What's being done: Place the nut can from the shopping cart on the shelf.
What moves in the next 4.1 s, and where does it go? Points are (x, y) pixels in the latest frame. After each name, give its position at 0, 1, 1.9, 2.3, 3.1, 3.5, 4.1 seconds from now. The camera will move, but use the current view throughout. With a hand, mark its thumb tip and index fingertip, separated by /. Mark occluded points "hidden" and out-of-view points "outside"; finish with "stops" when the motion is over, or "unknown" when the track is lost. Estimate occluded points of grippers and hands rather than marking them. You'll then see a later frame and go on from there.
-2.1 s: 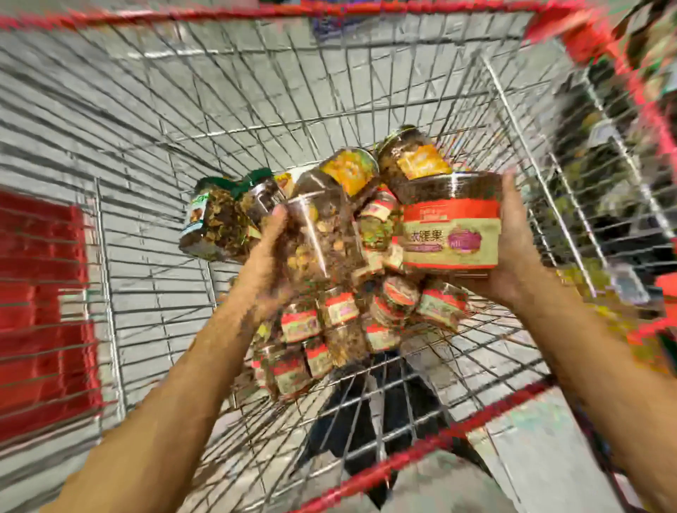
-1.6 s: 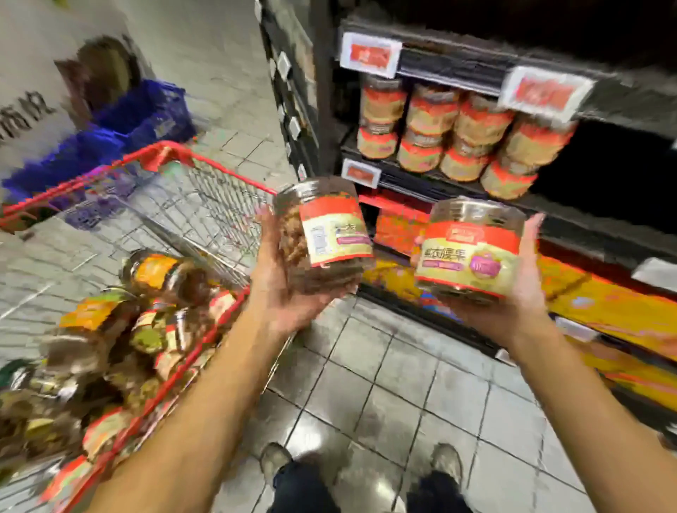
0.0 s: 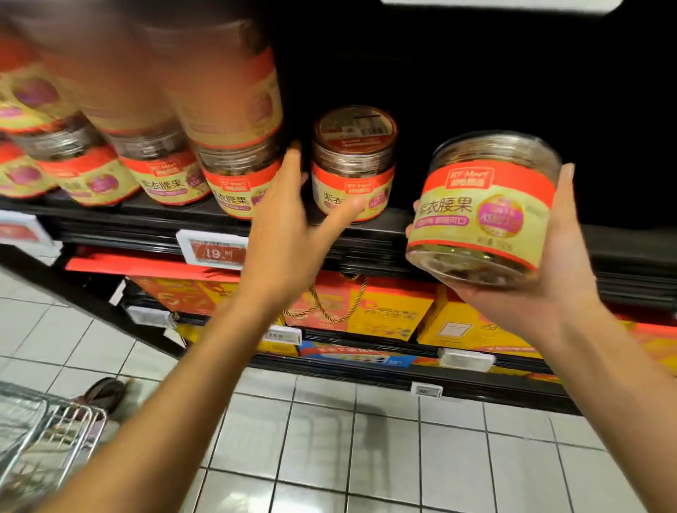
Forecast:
small cashew jar with red and yellow label: (353, 167) (353, 167) (348, 186) (347, 189) hidden hidden hidden
small cashew jar with red and yellow label: (484, 209) (358, 73) (334, 107) stops
left hand: (364, 194)/(326, 148) (271, 32)/(325, 25) (288, 174)/(297, 128) (286, 174)/(276, 138) unknown
right hand: (553, 170)/(448, 176) (454, 60)/(389, 63) (399, 129)/(372, 126) (396, 125)/(370, 116) unknown

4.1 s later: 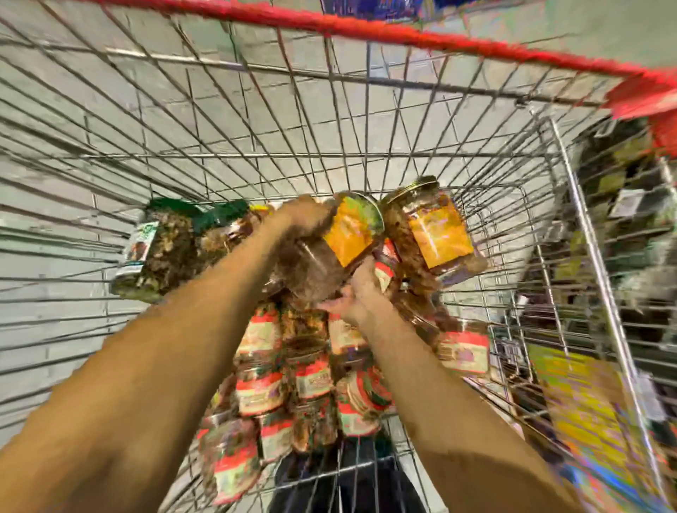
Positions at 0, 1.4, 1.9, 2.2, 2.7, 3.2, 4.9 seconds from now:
large almond jar with gold lid and orange label: (333, 246) hidden hidden hidden outside hidden hidden

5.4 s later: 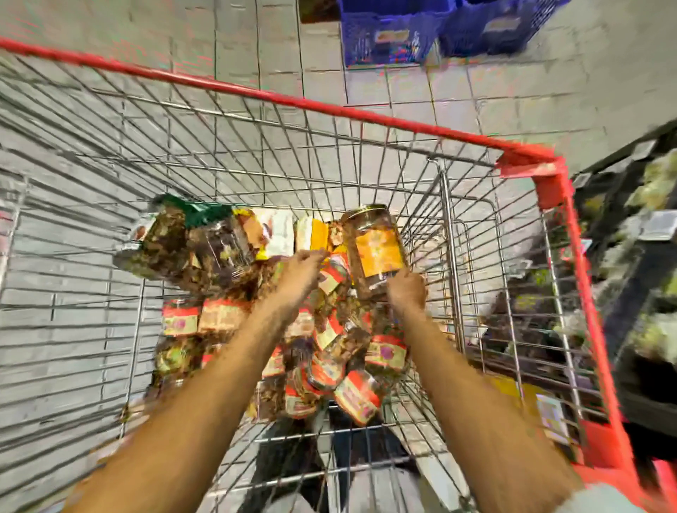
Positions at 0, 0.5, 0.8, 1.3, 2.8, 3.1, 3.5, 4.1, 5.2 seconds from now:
large almond jar with gold lid and orange label: (376, 250) (376, 250) (356, 254) outside outside outside outside outside outside
left hand: (326, 242)/(330, 255) (370, 219)/(367, 226) (354, 211)/(334, 197) outside unknown

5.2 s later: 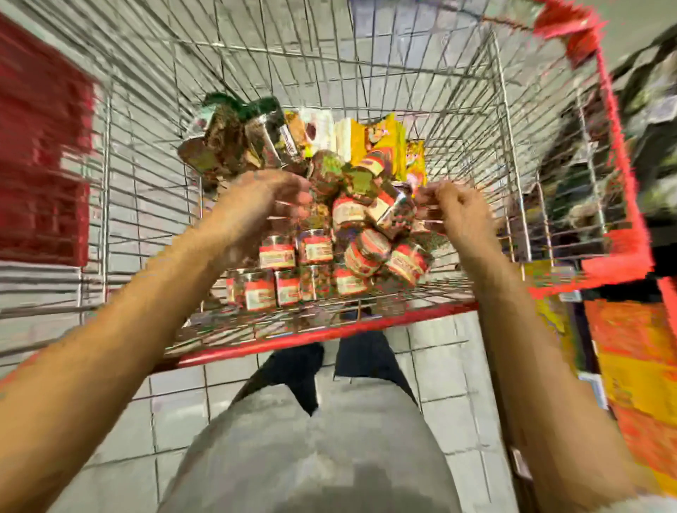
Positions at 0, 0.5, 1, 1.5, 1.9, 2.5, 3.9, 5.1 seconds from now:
small cashew jar with red and yellow label: (258, 291) (258, 291) (258, 291) (252, 285) (271, 240) outside outside outside
small cashew jar with red and yellow label: (391, 209) (391, 209) (407, 206) (350, 202) (355, 173) outside outside outside
left hand: (301, 183)/(314, 189) (381, 183)/(374, 194) (372, 192)/(383, 197) (276, 275)/(249, 277) (279, 223)/(280, 227) outside outside outside
right hand: (436, 184)/(415, 196) (415, 211)/(401, 221) (429, 175)/(396, 196) (368, 175)/(338, 192) (380, 143)/(342, 157) outside outside outside

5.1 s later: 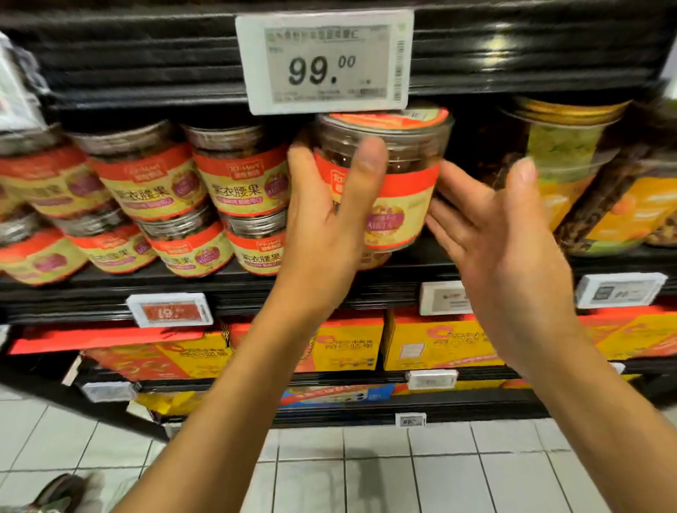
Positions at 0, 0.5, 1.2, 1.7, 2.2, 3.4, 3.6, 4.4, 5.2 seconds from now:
small cashew jar with red and yellow label: (370, 257) (370, 257) (346, 243) (336, 237) stops
small cashew jar with red and yellow label: (381, 180) (367, 167) (340, 167) stops
left hand: (382, 136)/(353, 124) (315, 141)/(350, 121) (322, 228)/(315, 199) outside unknown
right hand: (509, 176)/(419, 164) (433, 166)/(383, 162) (401, 200)/(367, 182) (156, 361)/(115, 378) unknown

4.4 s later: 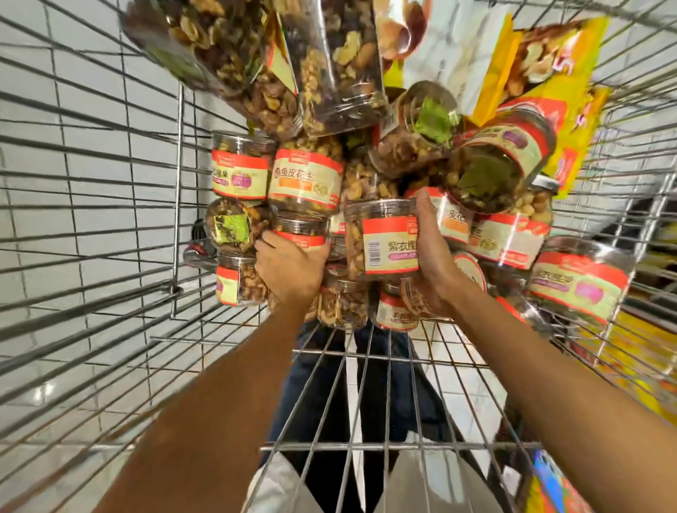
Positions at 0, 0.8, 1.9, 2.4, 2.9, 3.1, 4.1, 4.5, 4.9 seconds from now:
small cashew jar with red and yellow label: (300, 237) hidden outside outside outside outside stops
small cashew jar with red and yellow label: (383, 239) hidden outside outside outside outside outside outside outside

